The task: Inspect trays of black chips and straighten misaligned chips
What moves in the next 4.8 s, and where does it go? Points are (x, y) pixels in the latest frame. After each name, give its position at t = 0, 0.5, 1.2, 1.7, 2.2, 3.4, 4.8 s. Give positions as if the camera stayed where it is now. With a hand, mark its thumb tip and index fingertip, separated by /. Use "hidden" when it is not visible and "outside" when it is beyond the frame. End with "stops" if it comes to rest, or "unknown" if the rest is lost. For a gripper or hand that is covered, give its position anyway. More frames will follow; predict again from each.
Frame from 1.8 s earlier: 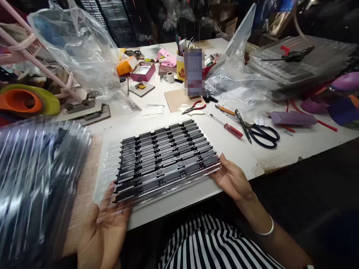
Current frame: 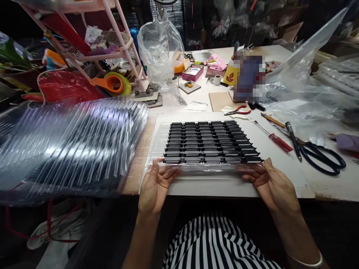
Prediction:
clear plastic tray of black chips: (206, 144) (209, 141) (225, 140) (225, 140) (219, 155) (220, 163) (215, 162)
left hand: (158, 160)/(162, 159) (154, 154)/(161, 155) (151, 154)/(157, 155) (150, 156)/(156, 153) (159, 159)/(160, 150) (209, 138)/(200, 126) (187, 141)/(189, 142)
right hand: (265, 157)/(251, 160) (273, 152)/(257, 159) (286, 147)/(264, 160) (289, 147)/(267, 157) (248, 197)/(234, 208) (194, 242)/(181, 203) (265, 181)/(258, 165)

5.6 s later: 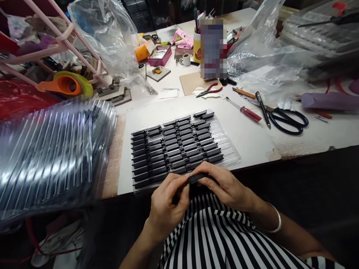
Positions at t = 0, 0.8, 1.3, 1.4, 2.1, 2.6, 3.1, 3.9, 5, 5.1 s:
red-handled screwdriver: (244, 110) (244, 110) (244, 110) (244, 110) (262, 130) (276, 217) (267, 131) (262, 132) (192, 148) (162, 166)
black chip: (196, 178) (194, 183) (191, 186) (185, 181) (175, 173) (182, 173) (145, 136) hidden hidden hidden
black chip: hidden hidden hidden hidden hidden hidden hidden (148, 133) (112, 189) (116, 191)
left hand: (186, 189)/(194, 178) (186, 190)/(187, 179) (187, 187)/(188, 177) (179, 184)/(180, 173) (179, 177)/(176, 159) (187, 179)/(193, 170) (145, 141)/(146, 124) (152, 136)/(156, 135) (119, 181)/(117, 174) (121, 183)/(120, 175)
right hand: (202, 180)/(193, 178) (200, 186)/(190, 182) (195, 195)/(185, 186) (201, 189)/(190, 176) (240, 138)/(239, 131) (211, 210)/(197, 206) (252, 130)/(250, 127) (253, 130)/(249, 130) (180, 158)/(174, 152) (149, 176)/(141, 172)

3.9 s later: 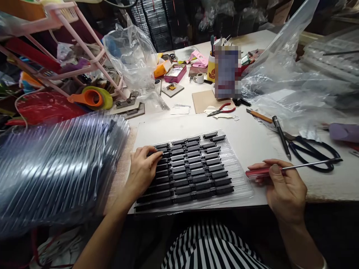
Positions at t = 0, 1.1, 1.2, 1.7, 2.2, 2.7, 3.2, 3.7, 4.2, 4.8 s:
clear plastic tray of black chips: (191, 169) (191, 169) (191, 169) (191, 169) (191, 169) (191, 169) (191, 169) (182, 170) (185, 162) (185, 162)
red-handled screwdriver: (283, 169) (200, 187) (165, 202) (112, 227) (262, 171) (275, 165) (239, 149) (225, 154) (249, 145) (236, 164)
black chip: (157, 152) (115, 209) (118, 211) (125, 192) (132, 172) (162, 156) hidden hidden hidden hidden
left hand: (161, 156)/(165, 154) (123, 201)/(122, 192) (125, 203)/(124, 194) unknown
right hand: (272, 166)/(266, 163) (188, 195)/(182, 187) (153, 210)/(146, 204) (77, 238)/(73, 234) (245, 170)/(241, 163) (260, 164)/(256, 158) (234, 153)/(233, 143) (224, 155)/(219, 150) (244, 151)/(241, 149) (240, 168)/(238, 175)

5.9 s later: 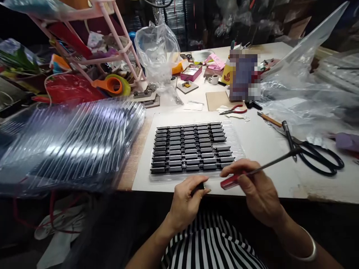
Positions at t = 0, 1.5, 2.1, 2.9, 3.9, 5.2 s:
red-handled screwdriver: (252, 173) (245, 140) (253, 140) (262, 141) (272, 150) (279, 145)
black chip: hidden hidden hidden hidden (216, 167) (202, 150)
left hand: (207, 189)/(212, 180) (159, 161)/(159, 153) (156, 154)/(152, 147) (159, 155)/(153, 146) (220, 171)/(221, 161) (198, 153)/(202, 134)
right hand: (238, 177)/(231, 170) (241, 141)/(235, 132) (249, 146)/(248, 135) (254, 146)/(258, 136) (267, 148)/(266, 146) (269, 144)/(272, 136)

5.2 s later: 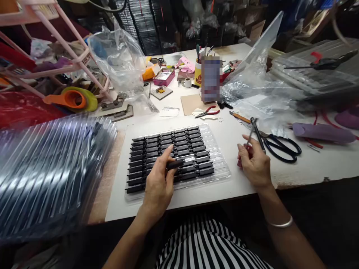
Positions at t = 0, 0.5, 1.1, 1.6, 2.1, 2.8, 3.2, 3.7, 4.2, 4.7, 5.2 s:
red-handled screwdriver: (247, 146) (238, 147) (221, 164) (237, 153) (249, 162) (256, 220) (247, 173) (241, 147) (237, 149) (256, 142) (256, 142)
black chip: hidden hidden hidden (185, 161) (194, 193) (195, 195) (186, 171) hidden hidden hidden hidden
left hand: (172, 167)/(172, 147) (170, 158)/(173, 152) (152, 169)/(156, 164) (180, 163)/(184, 161) (196, 197)/(208, 187) (196, 197)/(203, 191) (188, 176)/(189, 171) (194, 174)/(193, 164) (152, 183)/(155, 174) (124, 176)/(121, 167) (126, 176)/(124, 167)
right hand: (238, 146)/(241, 137) (237, 149)/(241, 138) (222, 169)/(217, 160) (237, 157)/(236, 148) (246, 165)/(239, 163) (207, 217)/(200, 212) unknown

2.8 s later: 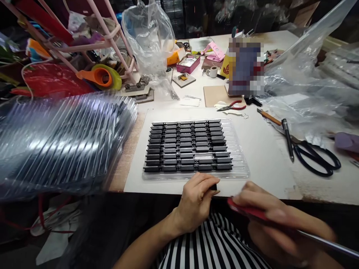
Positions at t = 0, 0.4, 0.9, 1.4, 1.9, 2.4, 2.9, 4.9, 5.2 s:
red-handled screwdriver: (280, 226) (270, 177) (264, 149) (258, 150) (283, 146) stops
clear ribbed plastic tray lid: (73, 142) (73, 142) (73, 142) (73, 142) (73, 142) (73, 142) (71, 143) (55, 164) (186, 133)
black chip: (213, 187) (208, 162) hidden hidden hidden hidden hidden hidden hidden
left hand: (213, 190)/(223, 185) (209, 168)/(211, 162) (213, 167)/(213, 157) (171, 167)/(174, 160) (144, 156)/(141, 148) (145, 157)/(143, 149) (113, 167)/(114, 157) (165, 176)/(143, 157) (111, 168)/(117, 150)

